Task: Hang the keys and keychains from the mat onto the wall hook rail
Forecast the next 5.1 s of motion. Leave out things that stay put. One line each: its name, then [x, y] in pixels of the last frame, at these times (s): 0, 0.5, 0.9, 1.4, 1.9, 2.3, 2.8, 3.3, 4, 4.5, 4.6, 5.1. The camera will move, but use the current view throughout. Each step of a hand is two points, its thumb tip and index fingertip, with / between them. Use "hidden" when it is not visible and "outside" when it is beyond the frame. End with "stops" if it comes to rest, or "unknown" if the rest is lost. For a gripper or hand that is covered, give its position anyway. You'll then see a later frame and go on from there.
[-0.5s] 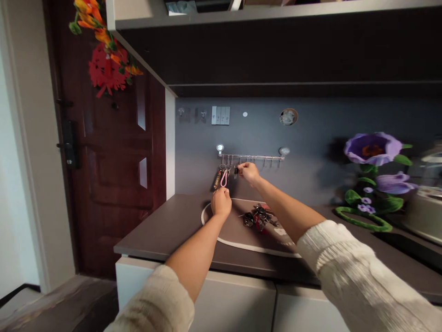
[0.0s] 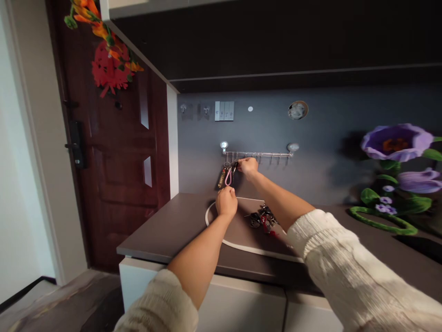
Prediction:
left hand: [232, 190]/[235, 193] [232, 190]/[234, 193] [236, 193]/[238, 196] [247, 204]/[248, 205] [248, 215]/[255, 211] [249, 215]/[255, 213] [252, 215]/[254, 215] [256, 214]/[255, 214] [253, 205]/[251, 208] [250, 195]/[248, 200] stops
right hand: [239, 161]/[237, 162] [239, 164]/[238, 166] [249, 176]/[248, 177] [261, 199]/[259, 202] [260, 205]/[257, 206] [259, 205]/[256, 205] [258, 204]/[256, 205] [259, 204]/[256, 205] [256, 204]/[254, 204] [254, 202]/[251, 201] stops

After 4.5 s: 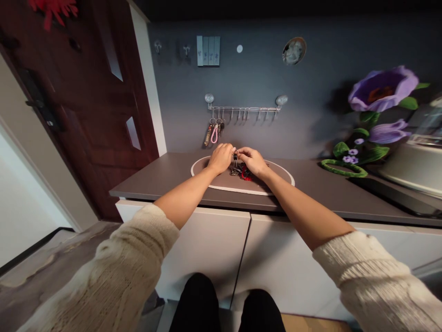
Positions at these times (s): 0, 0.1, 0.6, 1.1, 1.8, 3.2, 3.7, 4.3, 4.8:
small black key set: [235, 158] [235, 157] [234, 157] [236, 154] [235, 127] stops
left hand: [234, 148]/[233, 154] [234, 147]/[233, 153] [234, 147]/[233, 153] [229, 146]/[230, 152] [224, 148]/[225, 155] [226, 148]/[226, 156] [227, 149]/[227, 156] [234, 159]/[235, 162] [234, 170]/[230, 173]
right hand: [237, 154]/[235, 154] [238, 152]/[235, 153] [236, 152]/[238, 154] [238, 150]/[239, 152] [237, 124]/[237, 127] [236, 123]/[235, 124] [240, 125]/[238, 125] [247, 145]/[246, 147] [244, 162]/[241, 163]

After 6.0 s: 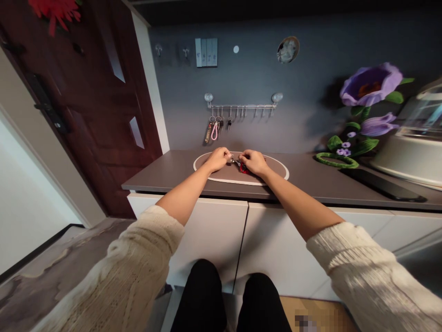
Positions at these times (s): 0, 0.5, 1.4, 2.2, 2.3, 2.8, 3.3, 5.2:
silver key bunch: [232, 161] [232, 156] [233, 158] [239, 153] [240, 151] [242, 130] [237, 123] [236, 126]
right hand: [241, 157]/[239, 158] [236, 156]/[233, 153] [237, 153]/[237, 155] [242, 147]/[242, 149] [242, 144]/[243, 147] [244, 126]/[244, 128] [241, 118]/[239, 119] [245, 141]/[243, 142]

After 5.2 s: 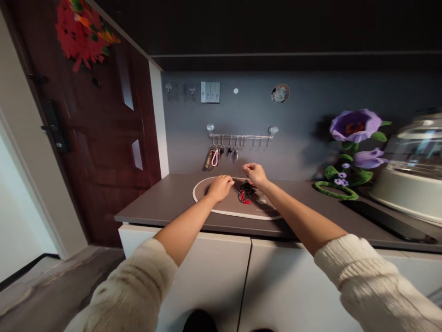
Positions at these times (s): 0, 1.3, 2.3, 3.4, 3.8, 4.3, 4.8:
keys with red strap: [244, 197] [244, 197] [234, 183] [247, 185] [246, 187] [242, 187] [240, 189]
left hand: [233, 182]/[233, 184] [234, 185]/[237, 187] [230, 173]/[233, 175] [241, 187]/[243, 188] [246, 185]/[241, 186] [241, 182]/[239, 183] [238, 177]/[239, 179]
right hand: [244, 169]/[242, 169] [247, 186]/[243, 187] [238, 187]/[235, 189] [248, 173]/[250, 177] [246, 175]/[247, 177] [243, 178]/[243, 179] [242, 179]/[243, 181]

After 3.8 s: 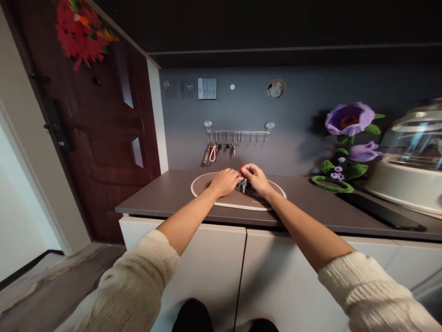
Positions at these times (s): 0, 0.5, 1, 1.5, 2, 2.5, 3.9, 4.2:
keys with red strap: [242, 180] [238, 180] [237, 182] [235, 181] [241, 175] [246, 152] [241, 149] [239, 146]
left hand: [242, 178]/[237, 180] [238, 175]/[236, 177] [235, 170]/[235, 173] [234, 167]/[233, 170] [230, 167]/[230, 170] [231, 172]/[230, 176] stops
right hand: [242, 168]/[243, 171] [239, 171]/[240, 173] [238, 173]/[239, 175] [236, 174]/[234, 180] [239, 169]/[237, 172] [245, 148]/[243, 150] [240, 146]/[239, 146] [239, 141]/[237, 141]

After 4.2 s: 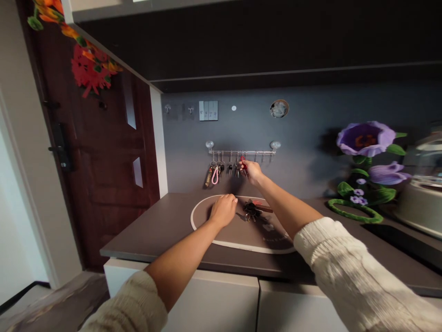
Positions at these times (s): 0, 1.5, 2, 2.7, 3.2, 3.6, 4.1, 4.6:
dark keys on metal ring: [246, 215] [246, 215] [246, 215] [246, 215] [243, 213] [243, 212] [247, 213] [250, 205]
left hand: [236, 199]/[235, 205] [237, 202]/[237, 206] [246, 211]/[243, 213] [244, 212]/[244, 214] [241, 203]/[242, 206] [238, 201]/[239, 203] [238, 200]/[238, 204] [236, 200]/[235, 205]
right hand: [242, 162]/[241, 163] [242, 176]/[240, 174] [252, 198]/[247, 195] [252, 209]/[244, 208] [248, 215]/[240, 207] [244, 206]/[244, 205] [245, 203]/[247, 204] [249, 194]/[250, 196]

